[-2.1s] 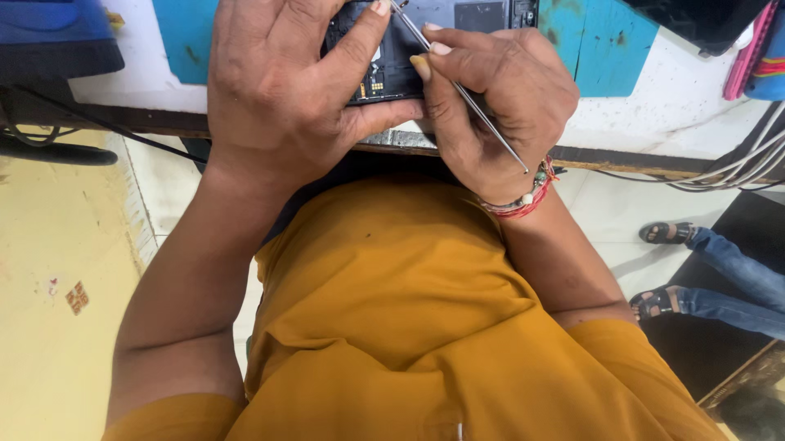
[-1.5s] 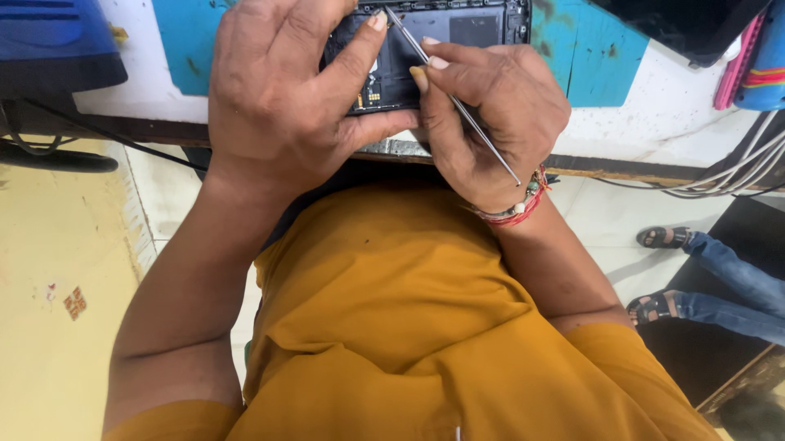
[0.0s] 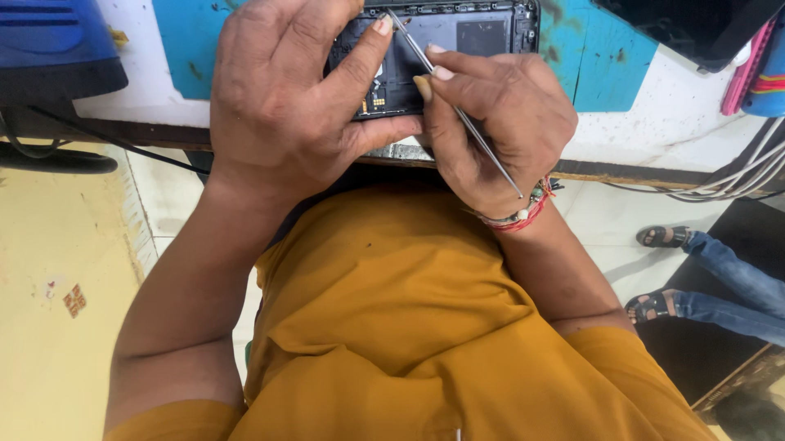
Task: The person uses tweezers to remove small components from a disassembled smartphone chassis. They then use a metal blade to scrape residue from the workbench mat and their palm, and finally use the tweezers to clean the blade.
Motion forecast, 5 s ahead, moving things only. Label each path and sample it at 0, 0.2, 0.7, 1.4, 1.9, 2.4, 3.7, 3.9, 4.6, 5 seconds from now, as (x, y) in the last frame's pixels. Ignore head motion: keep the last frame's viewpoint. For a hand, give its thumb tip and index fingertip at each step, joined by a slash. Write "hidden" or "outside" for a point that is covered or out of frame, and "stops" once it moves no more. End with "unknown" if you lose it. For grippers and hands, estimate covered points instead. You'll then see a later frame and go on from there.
metal tweezers: (455, 104) (465, 107) (457, 107) (458, 109) (461, 104) (461, 105) (560, 43) (540, 48) (523, 61) (520, 63)
left hand: (397, 137)/(367, 35) (395, 134)/(365, 37) (386, 139)/(365, 39) (380, 139)/(365, 37) (384, 139)/(363, 40) (382, 139)/(364, 37) (404, 130)/(366, 46) (408, 131)/(369, 45) (403, 135)/(365, 46) (405, 145)/(374, 41)
right hand: (426, 76)/(437, 78) (439, 75)/(451, 76) (432, 82)/(443, 81) (432, 74)/(445, 76) (432, 73)/(450, 78) (433, 70)/(449, 78) (502, 43)/(508, 41) (485, 53)/(487, 41) (473, 45)/(482, 42) (471, 46)/(489, 48)

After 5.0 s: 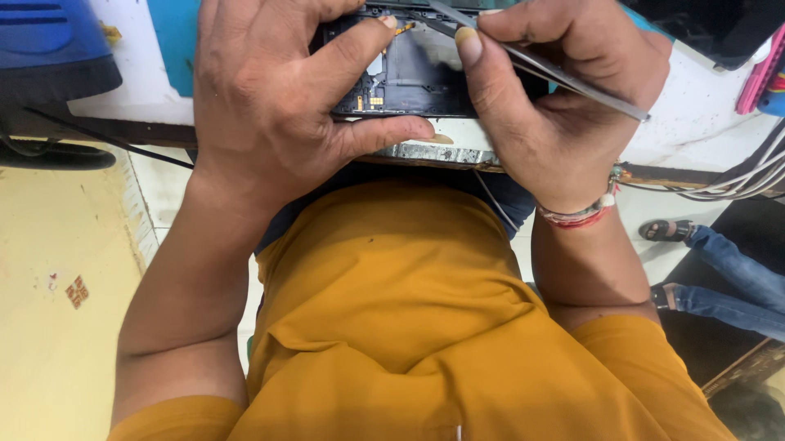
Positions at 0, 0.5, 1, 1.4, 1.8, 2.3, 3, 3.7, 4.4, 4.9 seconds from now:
metal tweezers: (530, 58) (528, 60) (526, 62) (522, 59) (522, 60) (516, 65) stops
right hand: (479, 39)/(497, 41) (474, 39)/(495, 41) (471, 37)/(493, 42) (473, 46)/(490, 38) (463, 34)/(490, 40) (463, 36)/(486, 42) (462, 43)/(483, 40) (458, 43)/(481, 44) (465, 45)/(482, 42) (465, 47)/(482, 44)

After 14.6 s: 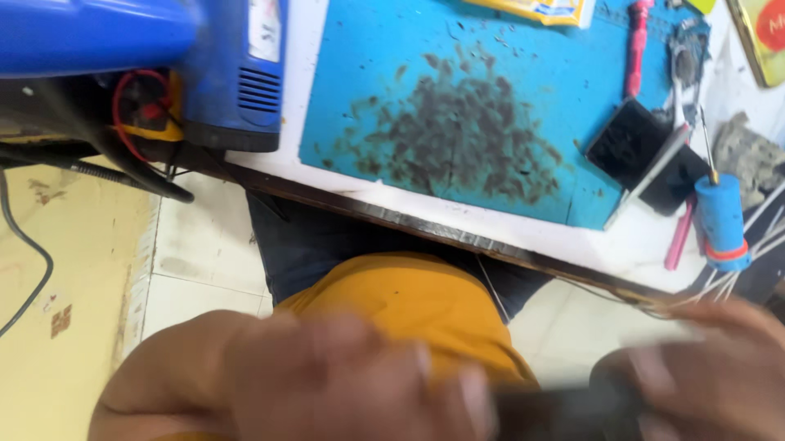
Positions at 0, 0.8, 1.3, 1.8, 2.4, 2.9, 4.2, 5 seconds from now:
black smartphone chassis: (558, 414) (496, 173) (471, 159) (438, 120) (339, 93) (267, 63) (285, 76) (285, 76)
left hand: (460, 428)/(459, 341) (482, 237)/(465, 144) (452, 223)/(423, 116) (430, 181)/(386, 42) (323, 120)/(296, 64) (252, 98)/(211, 34) (420, 198)/(417, 173) (450, 157)/(455, 124)
right hand: (524, 324)/(598, 277) (523, 239)/(586, 154) (493, 222)/(554, 145) (451, 188)/(519, 133) (425, 218)/(478, 179) (483, 204)/(502, 211) (502, 101)/(537, 83) (501, 100)/(537, 86)

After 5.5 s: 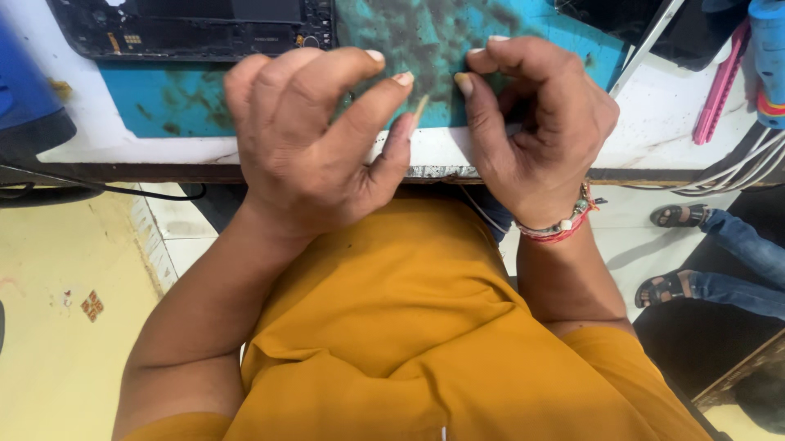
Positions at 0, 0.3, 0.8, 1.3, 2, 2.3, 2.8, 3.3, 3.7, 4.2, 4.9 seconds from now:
metal tweezers: (650, 39) (650, 39) (650, 39) (650, 39) (650, 39) (650, 39) (650, 39) (650, 39) (648, 22) (751, 31) (488, 64)
tiny black phone component: (453, 76) (447, 71) (399, 62) stops
left hand: (391, 115)/(401, 79) (381, 116)/(391, 88) (355, 112)/(363, 76) (336, 111)/(361, 71) (334, 113)/(362, 70) (334, 107)/(357, 75) (335, 104)/(361, 69) (334, 107)/(366, 72) (336, 110)/(371, 75) (336, 104)/(373, 71) (336, 109)/(368, 65)
right hand: (470, 67)/(498, 50) (455, 69)/(475, 58) (413, 58)/(438, 11) (413, 55)/(444, 10) (414, 50)/(452, 27) (411, 38)/(440, 28) (422, 31)/(450, 24) (481, 100)/(501, 101) (622, 63)/(646, 67) (756, 114)/(777, 72) (423, 46)/(453, 33)

